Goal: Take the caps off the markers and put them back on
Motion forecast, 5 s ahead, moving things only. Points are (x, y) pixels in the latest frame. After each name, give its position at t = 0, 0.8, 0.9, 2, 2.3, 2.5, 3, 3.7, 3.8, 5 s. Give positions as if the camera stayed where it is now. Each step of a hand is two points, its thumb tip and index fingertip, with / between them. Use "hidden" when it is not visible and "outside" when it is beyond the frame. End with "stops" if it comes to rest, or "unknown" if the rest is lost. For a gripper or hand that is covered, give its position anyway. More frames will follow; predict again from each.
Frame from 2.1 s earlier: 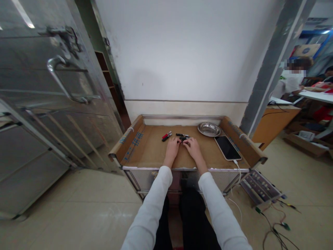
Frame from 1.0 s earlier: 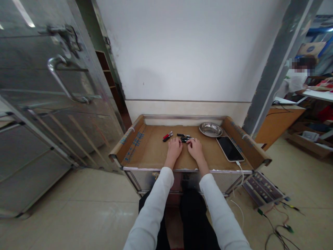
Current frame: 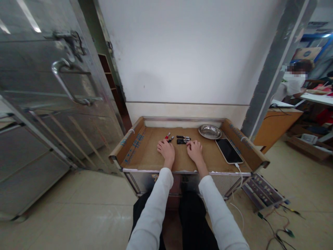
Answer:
black-capped marker: (170, 140) (182, 141) (182, 141) (184, 145) stops
left hand: (168, 144)/(167, 142) (180, 141)/(180, 136) (180, 140)/(178, 134) (179, 147)/(181, 144) (178, 148)/(180, 145) (177, 146)/(179, 145) (177, 147)/(180, 143) (182, 148)/(182, 146) (182, 148)/(182, 147) (180, 146)/(180, 145)
right hand: (190, 146)/(187, 146) (187, 146)/(185, 144) (186, 146)/(184, 144) (193, 141)/(190, 141) (190, 141)/(187, 141) (191, 141)/(188, 141) (184, 146)/(180, 143) (191, 149)/(187, 148) stops

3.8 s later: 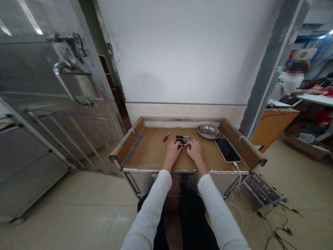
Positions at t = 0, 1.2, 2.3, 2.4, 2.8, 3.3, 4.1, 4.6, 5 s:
red-capped marker: (166, 137) (166, 137) (166, 137) (166, 137) (166, 137) (167, 136) (166, 138) (164, 138) (181, 140)
left hand: (182, 148)/(182, 147) (180, 146)/(179, 145) (180, 146)/(179, 147) (180, 146)/(179, 146) (174, 143)/(175, 143) (165, 140)/(165, 139) (165, 140)/(165, 140) (161, 140)/(162, 139) (177, 140)/(179, 137)
right hand: (190, 147)/(186, 147) (190, 149)/(186, 148) (190, 147)/(187, 147) (190, 147)/(188, 146) (190, 147)/(188, 146) (189, 146)/(186, 147) (184, 149)/(180, 149) (184, 148)/(180, 146) (185, 145)/(186, 137)

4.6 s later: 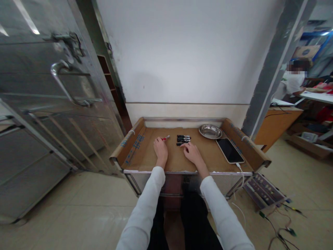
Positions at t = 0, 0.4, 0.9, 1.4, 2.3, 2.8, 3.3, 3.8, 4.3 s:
red-capped marker: (165, 139) (182, 140) (181, 142) (183, 144) stops
left hand: (162, 140)/(162, 140) (178, 141)/(180, 138) (178, 141)/(178, 134) (180, 145)/(183, 144) (180, 147)/(182, 148) (182, 148)/(182, 148) (179, 147)/(180, 147) (171, 143)/(173, 140) (172, 140)/(172, 139)
right hand: (185, 149)/(181, 147) (186, 146)/(187, 137) (185, 148)/(183, 146) (191, 142)/(188, 141) (186, 148)/(182, 146) (187, 148)/(183, 147) (189, 147)/(186, 143) (193, 146)/(193, 141) (193, 143)/(192, 139)

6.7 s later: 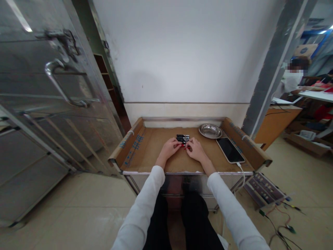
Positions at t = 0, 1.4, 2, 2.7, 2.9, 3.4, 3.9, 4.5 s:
left hand: (181, 145)/(182, 144) (181, 139)/(184, 136) (182, 139)/(184, 137) (182, 140)/(184, 136) (182, 140)/(183, 134) (185, 144)/(184, 142) (185, 143)/(184, 143) (179, 138)/(178, 136)
right hand: (188, 149)/(186, 148) (187, 138)/(185, 138) (187, 139)/(185, 139) (186, 140)/(184, 138) (185, 142)/(182, 138) (190, 138)/(187, 135) (192, 137)/(189, 135) (185, 145)/(184, 132)

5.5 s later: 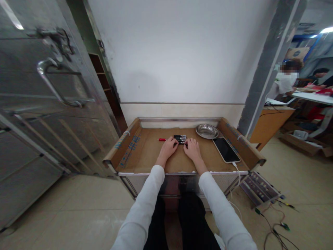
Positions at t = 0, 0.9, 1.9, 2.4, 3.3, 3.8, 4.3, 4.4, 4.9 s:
black-capped marker: (181, 143) (180, 144) (180, 144) (180, 142) (178, 140) (168, 140) (166, 141) stops
left hand: (177, 144)/(178, 144) (177, 146)/(181, 145) (180, 146)/(181, 145) (179, 144)/(180, 142) (179, 143)/(180, 139) (167, 141)/(169, 140) (169, 143)/(172, 140) (170, 143)/(173, 141) (178, 143)/(178, 143)
right hand: (186, 145)/(185, 144) (183, 146)/(181, 146) (188, 141)/(185, 142) (188, 140)/(185, 141) (182, 143)/(182, 131) (184, 145)/(179, 140) (184, 146)/(179, 142) (185, 146)/(181, 142) (185, 145)/(183, 142)

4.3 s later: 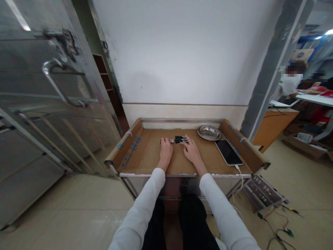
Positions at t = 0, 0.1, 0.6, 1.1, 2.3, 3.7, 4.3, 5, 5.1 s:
black-capped marker: (181, 142) (181, 142) (182, 142) (183, 143) (184, 144) (168, 144) stops
left hand: (170, 144)/(173, 142) (172, 144)/(174, 142) (179, 144)/(180, 144) (181, 145)/(181, 145) (182, 146)/(184, 144) (169, 146)/(171, 144) (180, 144)/(181, 144) stops
right hand: (186, 148)/(181, 143) (187, 147)/(182, 143) (187, 146)/(185, 144) (187, 146)/(187, 146) (190, 144)/(186, 143) (182, 147)/(181, 141) (188, 145)/(188, 144) stops

